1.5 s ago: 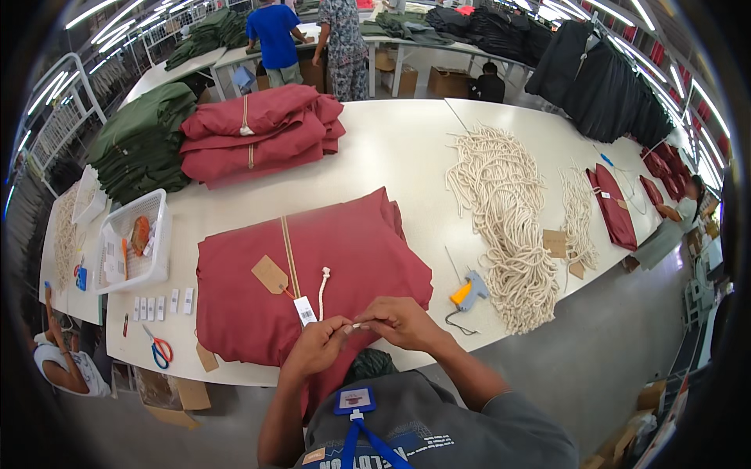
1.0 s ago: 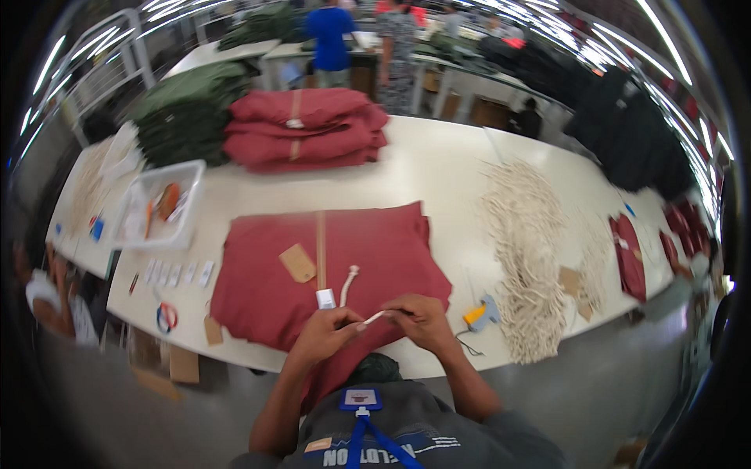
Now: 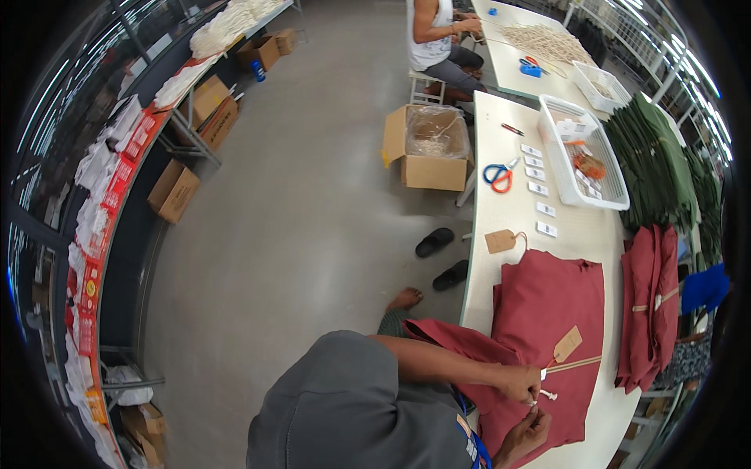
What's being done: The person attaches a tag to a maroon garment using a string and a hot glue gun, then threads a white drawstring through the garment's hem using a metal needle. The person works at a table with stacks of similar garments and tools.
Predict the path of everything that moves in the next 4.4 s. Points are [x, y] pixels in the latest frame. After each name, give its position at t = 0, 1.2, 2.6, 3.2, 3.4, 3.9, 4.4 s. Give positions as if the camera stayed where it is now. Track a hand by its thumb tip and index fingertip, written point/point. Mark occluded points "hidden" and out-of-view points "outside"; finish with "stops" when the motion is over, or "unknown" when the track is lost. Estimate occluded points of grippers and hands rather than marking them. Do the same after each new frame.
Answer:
right hand: [538, 408]/[534, 414] [533, 408]/[526, 410] [527, 405]/[518, 399] [523, 406]/[530, 403] [523, 404]/[526, 401] [528, 403]/[528, 402] [523, 408]/[524, 407]

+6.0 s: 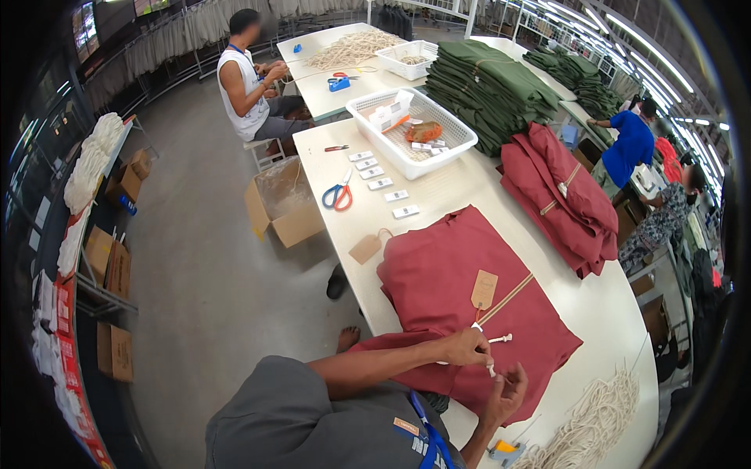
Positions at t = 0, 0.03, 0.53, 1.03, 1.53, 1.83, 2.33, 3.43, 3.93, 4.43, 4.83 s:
white drawstring: [489, 358] [490, 358] [488, 350] [477, 361] [478, 366] [481, 356] [479, 358] [484, 363] [474, 364] [477, 361] [483, 346]
left hand: [489, 364]/[484, 364] [489, 363]/[484, 363] [491, 361]/[475, 361] [491, 353]/[473, 355] [491, 377]/[471, 377] [489, 381]/[474, 379] [492, 358]/[484, 357] [481, 379]/[479, 378] [468, 376]/[470, 372] [471, 383]/[464, 383] [472, 350]/[475, 346]
right hand: [503, 375]/[510, 368] [500, 373]/[509, 364] [476, 376]/[478, 371] [473, 376]/[464, 382] [478, 388]/[477, 391] [475, 387]/[477, 391] [467, 381]/[463, 386] [487, 384]/[491, 378] [474, 383]/[478, 379] [485, 403]/[488, 400] [454, 402]/[454, 401]

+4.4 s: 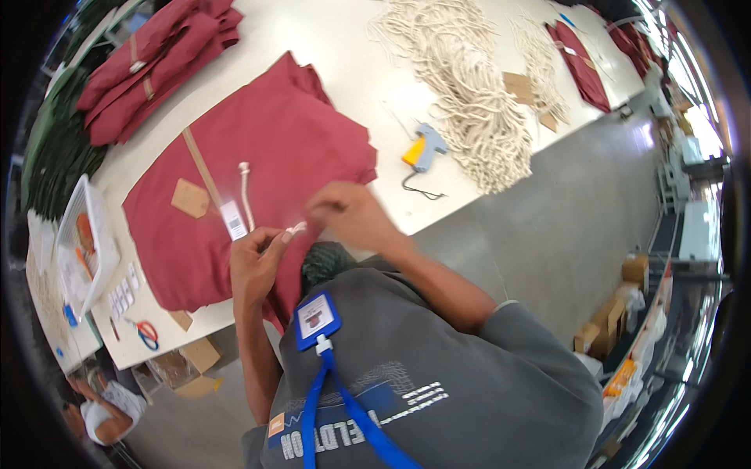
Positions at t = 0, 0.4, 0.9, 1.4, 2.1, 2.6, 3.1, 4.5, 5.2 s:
white drawstring: [258, 225] [250, 210] [252, 227] [205, 231] [234, 228] [253, 225] [254, 224] [263, 240] [262, 240]
blue and orange scissors: [143, 332] [143, 332] [143, 332] [151, 320] [153, 309] [56, 267] [367, 318] [332, 329] [334, 329]
left hand: [287, 233]/[290, 237] [243, 233]/[241, 227] [240, 296]/[256, 289] [255, 327]/[253, 317] [243, 280]/[243, 276] [235, 256]/[234, 243] [313, 254]/[319, 252] [344, 288]/[342, 287] [348, 289]/[344, 290]
right hand: [319, 213]/[315, 208] [318, 246]/[317, 245] [170, 362]/[169, 358] [159, 322]/[158, 309] [160, 311]/[156, 297] [66, 271]/[73, 259] [353, 320]/[364, 313] [314, 326]/[332, 332] [316, 327]/[331, 334]

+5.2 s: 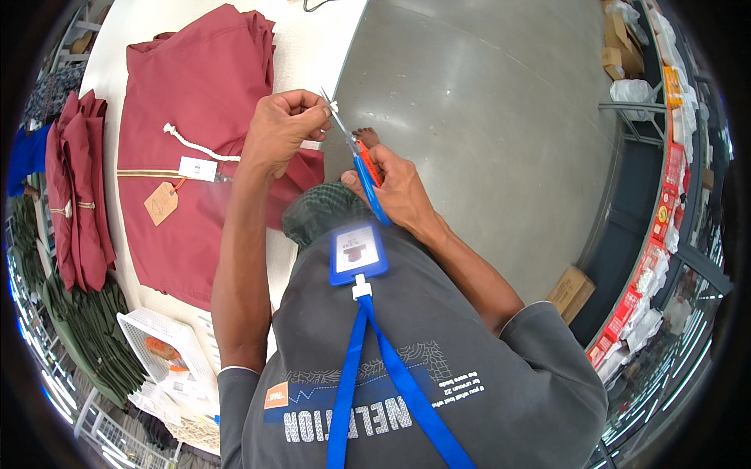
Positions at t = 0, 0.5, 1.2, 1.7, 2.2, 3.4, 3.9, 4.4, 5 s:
white drawstring: [229, 158] [231, 158] [224, 163] [234, 155] [237, 154] [252, 130] [264, 120] [302, 77] [284, 69]
blue and orange scissors: [359, 158] [365, 160] [399, 151] [375, 154] [345, 133] [248, 74] [257, 84] [330, 31] [336, 96]
left hand: [328, 106]/[328, 113] [336, 107]/[336, 113] [172, 120]/[178, 109] [152, 160]/[149, 160] [185, 120]/[181, 128] [228, 125]/[230, 88] [249, 116]/[255, 115] [287, 71]/[291, 77] [277, 54]/[284, 56]
right hand: [344, 176]/[368, 172] [345, 179]/[374, 179] [383, 159]/[388, 164] [365, 167]/[382, 174] [336, 153]/[354, 150] [249, 117]/[248, 110] [270, 115]/[269, 101] [311, 69]/[318, 58] [318, 129]/[358, 115]

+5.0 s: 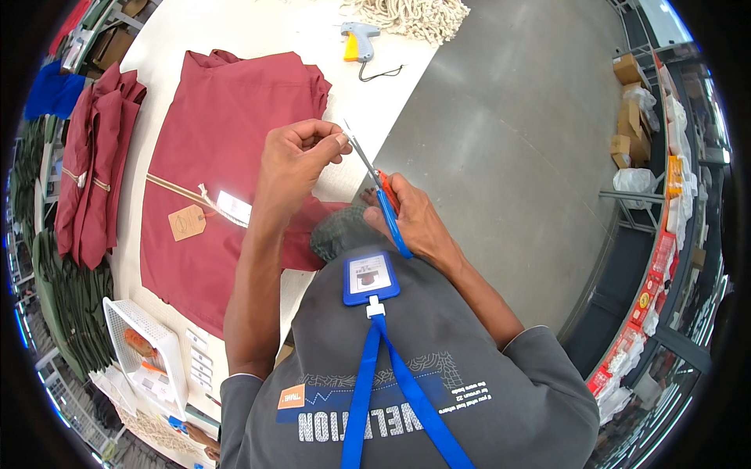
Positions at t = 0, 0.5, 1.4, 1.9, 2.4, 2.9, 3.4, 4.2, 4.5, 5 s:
maroon zip-up garment: [229, 182] [229, 182] [229, 182] [229, 182] [247, 203] [194, 200] [234, 188] [228, 152] [220, 157] outside
white drawstring: [334, 141] [336, 145] [260, 206] [260, 206] [260, 206] [291, 221] [320, 234] [287, 254] [268, 61] outside
blue and orange scissors: [380, 190] [378, 190] [378, 132] [357, 101] stops
left hand: [339, 137]/[344, 138] [342, 144]/[347, 146] [212, 147]/[193, 137] [258, 312]/[278, 303] [267, 278]/[278, 266] [76, 282]/[81, 275] [263, 311]/[266, 300] [226, 324]/[261, 273] [205, 288]/[216, 273] unknown
right hand: [358, 214]/[392, 205] [357, 209]/[390, 209] [381, 157]/[396, 151] [358, 95]/[364, 87] [297, 179]/[312, 186] [80, 116]/[86, 141] [327, 70]/[332, 72] [163, 40]/[168, 51] outside/[178, 4] unknown

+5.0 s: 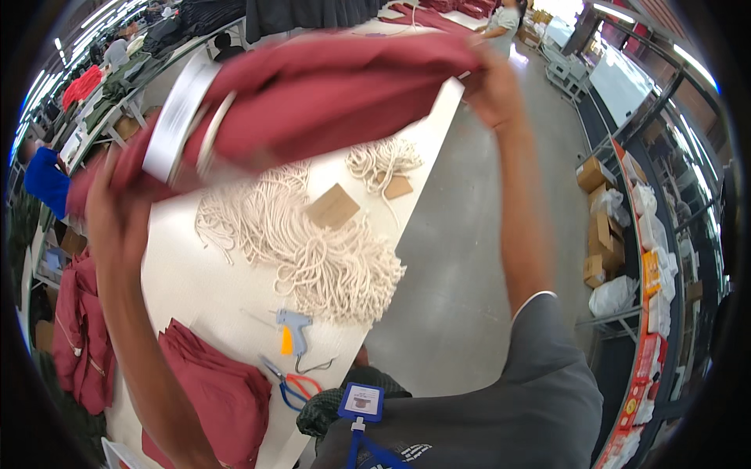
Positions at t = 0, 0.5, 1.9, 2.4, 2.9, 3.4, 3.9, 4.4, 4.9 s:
maroon zip-up garment: [287, 106] [399, 67] hidden hidden hidden hidden hidden hidden hidden
white drawstring: [215, 131] [383, 86] hidden hidden hidden hidden hidden hidden hidden
brown paper tag with orange string: outside outside outside outside outside outside [188, 434] [190, 433] [189, 441]
left hand: [117, 154]/[140, 138] [226, 335]/[220, 325] outside outside outside outside [181, 452]/[176, 450] [230, 450]/[221, 446] [230, 445]/[226, 446]
right hand: [468, 41]/[448, 36] [450, 120]/[449, 124] [238, 456]/[234, 458] [238, 451]/[235, 453] [236, 454]/[234, 455] [206, 444]/[207, 442] [207, 430]/[204, 423] [220, 432]/[215, 425] [203, 432]/[208, 433]

